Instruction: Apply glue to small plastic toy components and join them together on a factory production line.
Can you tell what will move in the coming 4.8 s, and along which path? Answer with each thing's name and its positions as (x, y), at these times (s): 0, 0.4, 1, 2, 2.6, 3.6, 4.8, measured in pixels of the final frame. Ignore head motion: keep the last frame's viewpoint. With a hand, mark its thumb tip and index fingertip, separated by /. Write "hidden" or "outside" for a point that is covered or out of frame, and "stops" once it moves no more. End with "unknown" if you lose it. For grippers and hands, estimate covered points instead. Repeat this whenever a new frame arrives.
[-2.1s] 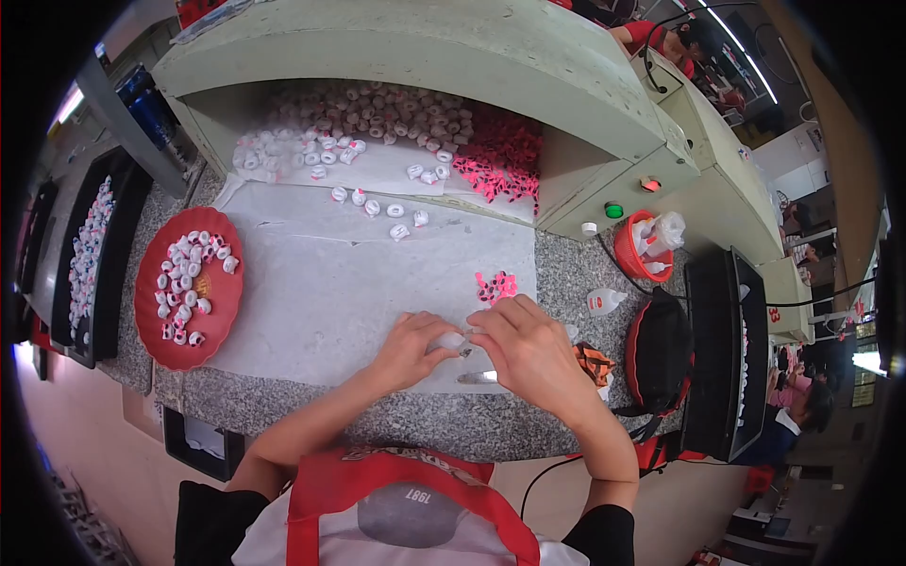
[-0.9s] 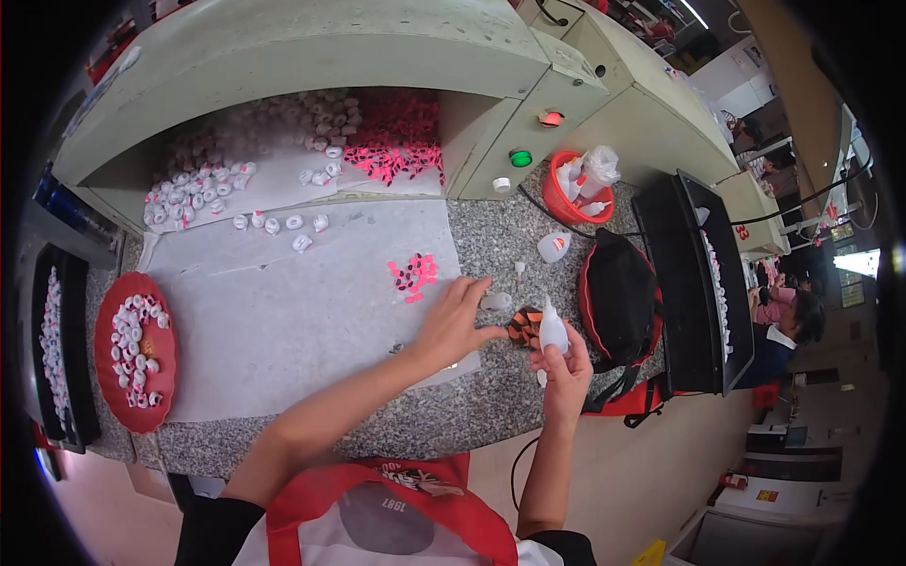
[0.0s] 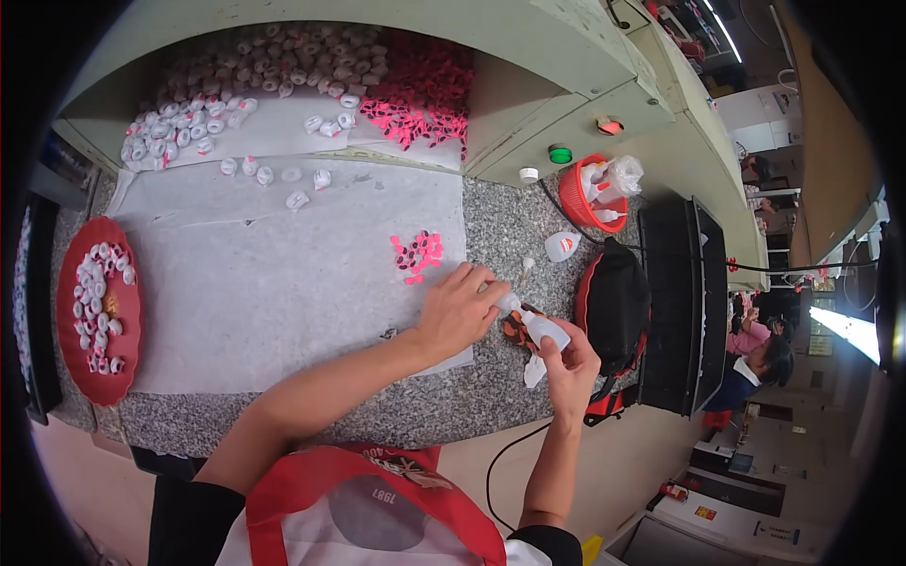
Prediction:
translucent glue refill bottle: (545, 330) (548, 328) (549, 325) (546, 321) (544, 320) (543, 315) (539, 309)
right hand: (545, 336)/(550, 319) (546, 331)/(553, 317) (549, 327)/(553, 312) (546, 320)/(550, 305) (541, 318)/(546, 304) (540, 316)/(544, 300) (536, 307)/(539, 293)

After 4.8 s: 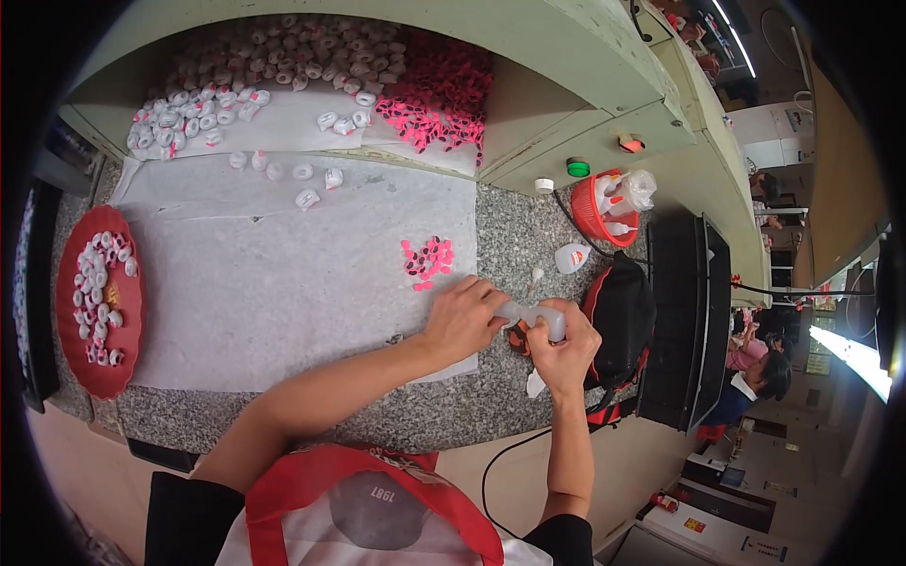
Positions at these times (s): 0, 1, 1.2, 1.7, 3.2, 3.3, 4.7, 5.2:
small nozzle cap: (537, 275) (537, 275) (537, 275) (537, 275) (537, 275) (537, 275) hidden (515, 304)
right hand: (544, 319)/(548, 306) (541, 318)/(546, 306) (543, 319)/(548, 306) (546, 329)/(550, 317) (557, 244)/(582, 257) (557, 245)/(582, 256) (541, 287)/(528, 273) (518, 309)/(523, 294)

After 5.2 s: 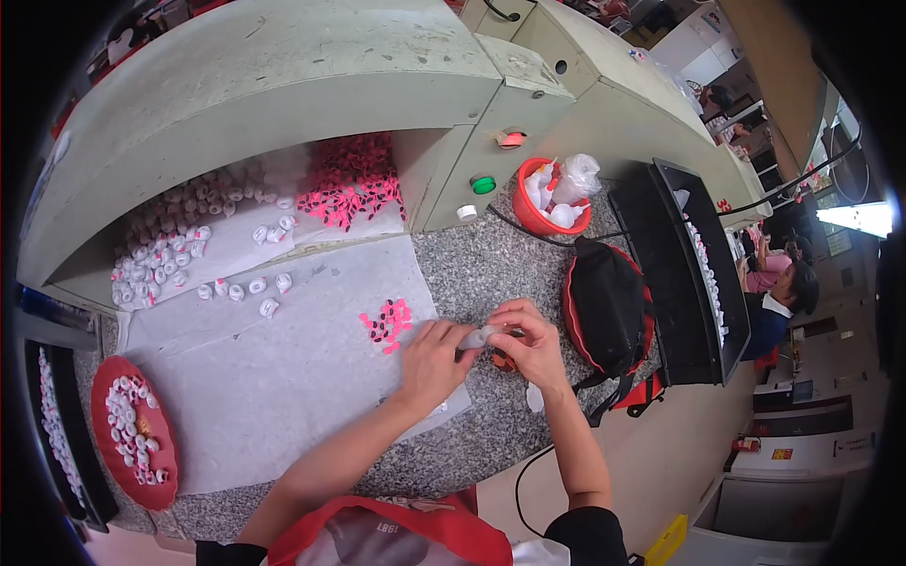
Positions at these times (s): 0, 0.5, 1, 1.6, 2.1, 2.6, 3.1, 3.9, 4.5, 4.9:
right hand: (491, 337)/(491, 322) (479, 344)/(488, 331) (470, 341)/(486, 329) (475, 353)/(476, 335) (473, 354)/(489, 340) (480, 348)/(500, 335) (489, 347)/(500, 329) (489, 340)/(498, 322) (480, 354)/(482, 329) (480, 347)/(493, 327)

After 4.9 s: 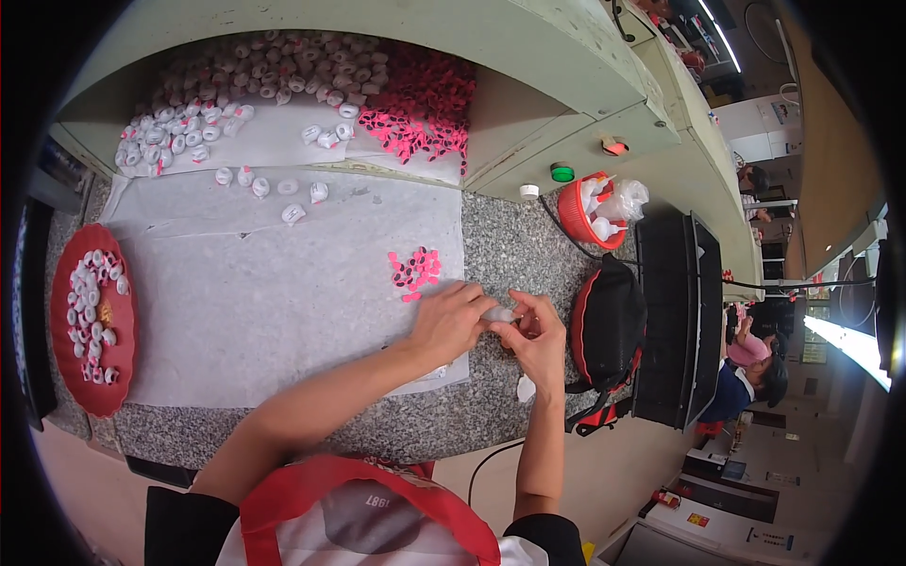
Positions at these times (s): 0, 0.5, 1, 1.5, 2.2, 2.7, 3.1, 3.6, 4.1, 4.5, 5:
small glue applicator bottle: (497, 314) (496, 313) (497, 312) (497, 311) (495, 310) (496, 311) (489, 304) (508, 348) (549, 357) (555, 369) (479, 360)
small nozzle cap: (507, 314) hidden hidden hidden hidden hidden (498, 304) (528, 315) (566, 329) (578, 341) hidden
orange and black striped cloth: (530, 340) (530, 340) (530, 340) (530, 340) (530, 340) (530, 340) (519, 336) (536, 333) (576, 327) (541, 346) (541, 346)
white tissue scrap: (525, 386) (525, 386) (525, 386) (525, 386) (525, 386) (525, 386) (521, 386) (516, 386) (541, 349) (543, 330) (545, 306)
left hand: (481, 322)/(490, 307) (484, 323)/(491, 306) (488, 324)/(490, 307) (489, 322)/(489, 306) (483, 320)/(488, 306) (482, 321)/(488, 306) (486, 316)/(486, 295) (520, 363)/(525, 349) (550, 371)/(550, 352) (559, 377)/(563, 359) (485, 369)/(489, 353)
right hand: (493, 323)/(511, 307) (489, 320)/(502, 308) (489, 320)/(500, 306) (489, 317)/(498, 304) (491, 314)/(499, 301) (493, 317)/(500, 301) (528, 340)/(557, 329) (550, 351)/(551, 326) (587, 326)/(585, 315) (578, 354)/(574, 340) (496, 349)/(510, 350)

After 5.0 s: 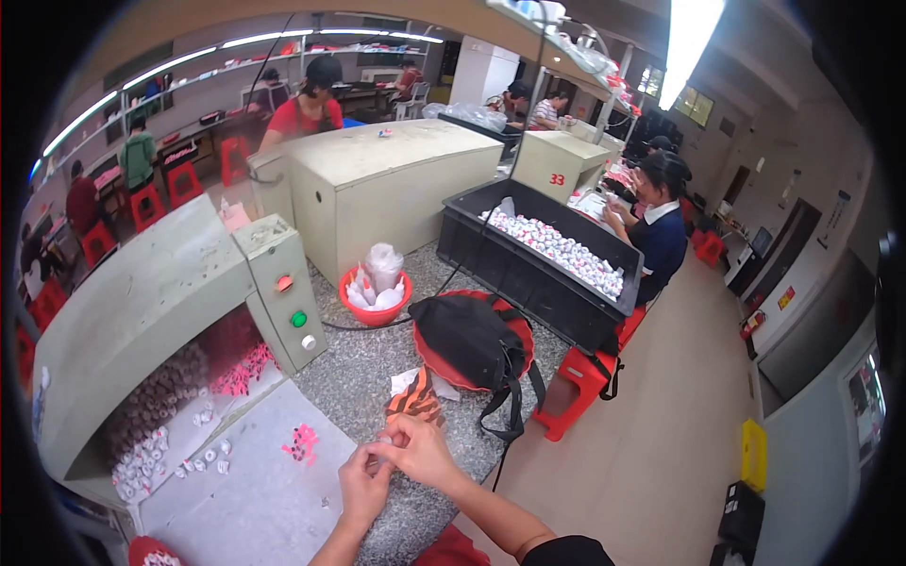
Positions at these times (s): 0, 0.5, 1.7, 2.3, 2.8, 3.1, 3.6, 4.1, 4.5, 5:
small glue applicator bottle: (377, 458) (382, 463) (336, 474) (350, 430) (352, 429) (343, 435) (344, 444) (337, 438) (344, 433) (338, 426)
left hand: (393, 460)/(384, 449) (397, 486)/(393, 470) (367, 490)/(360, 479) (370, 434)/(355, 409) (359, 436)/(343, 419) (371, 451)/(360, 426) (365, 451)/(355, 426) (356, 442)/(342, 422) (362, 438)/(346, 418) (359, 434)/(345, 406)
right hand: (370, 444)/(388, 435) (369, 467)/(389, 452) (327, 466)/(344, 442) (344, 425)/(334, 414) (337, 430)/(338, 406) (330, 440)/(325, 408) (337, 448)/(326, 423) (330, 444)/(311, 416) (340, 443)/(321, 414) (332, 449)/(309, 413)

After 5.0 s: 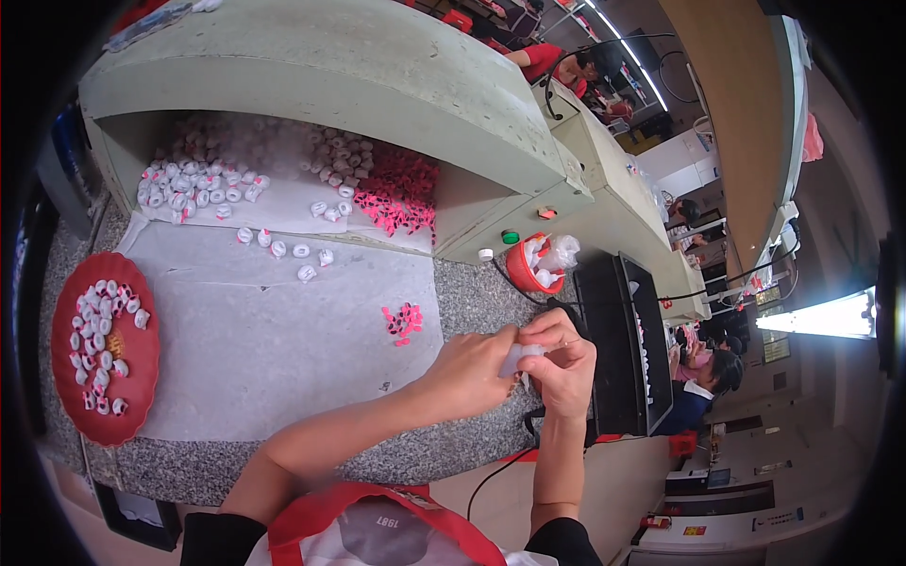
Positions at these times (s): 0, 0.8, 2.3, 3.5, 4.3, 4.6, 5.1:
small glue applicator bottle: (517, 359) (521, 376) (522, 369) (517, 373) (466, 337) (461, 327) (478, 330)
left hand: (515, 375)/(518, 345) (536, 395)/(548, 365) (533, 392)/(539, 368) (527, 395)/(531, 379) (480, 361)/(481, 339) (463, 339)/(463, 323) (449, 345)/(489, 291)
right hand: (509, 376)/(518, 336) (544, 387)/(518, 350) (534, 375)/(519, 349) (534, 365)/(511, 345) (487, 337)/(485, 321) (476, 367)/(481, 352) (446, 553)/(438, 555)

